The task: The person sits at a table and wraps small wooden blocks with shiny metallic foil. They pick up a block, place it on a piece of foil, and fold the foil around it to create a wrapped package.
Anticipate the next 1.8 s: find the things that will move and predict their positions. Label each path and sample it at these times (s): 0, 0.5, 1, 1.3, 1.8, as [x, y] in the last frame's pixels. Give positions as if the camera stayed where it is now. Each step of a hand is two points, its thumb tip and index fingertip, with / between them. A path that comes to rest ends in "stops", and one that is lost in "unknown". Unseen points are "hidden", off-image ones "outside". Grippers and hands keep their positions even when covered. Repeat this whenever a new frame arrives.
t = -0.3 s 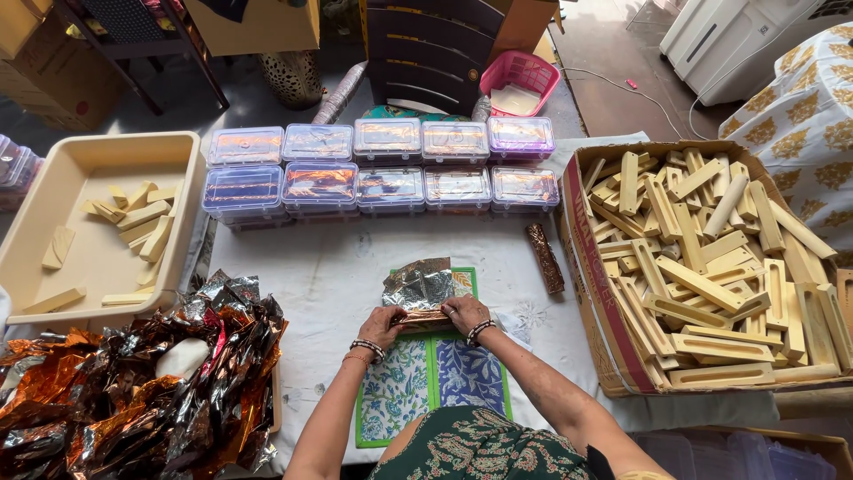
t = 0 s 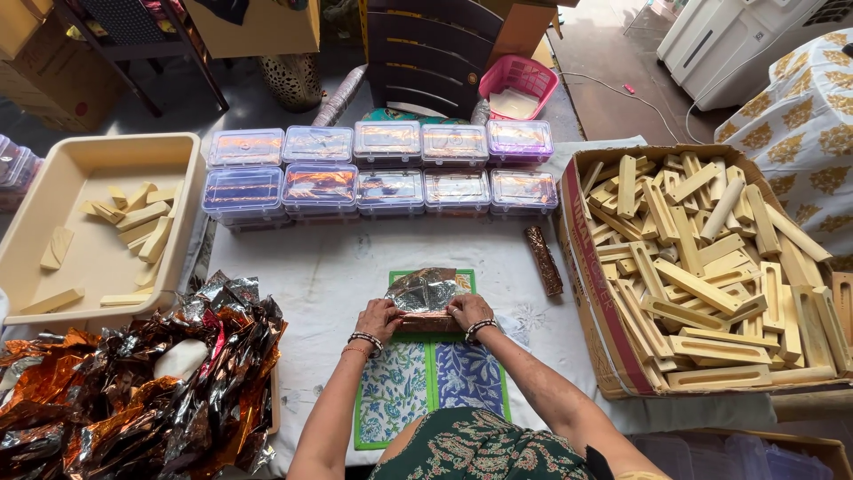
right hand: [449, 308]/[452, 308] [439, 330]/[440, 304] [446, 323]/[440, 310] [444, 316]/[442, 308] [445, 324]/[447, 304]

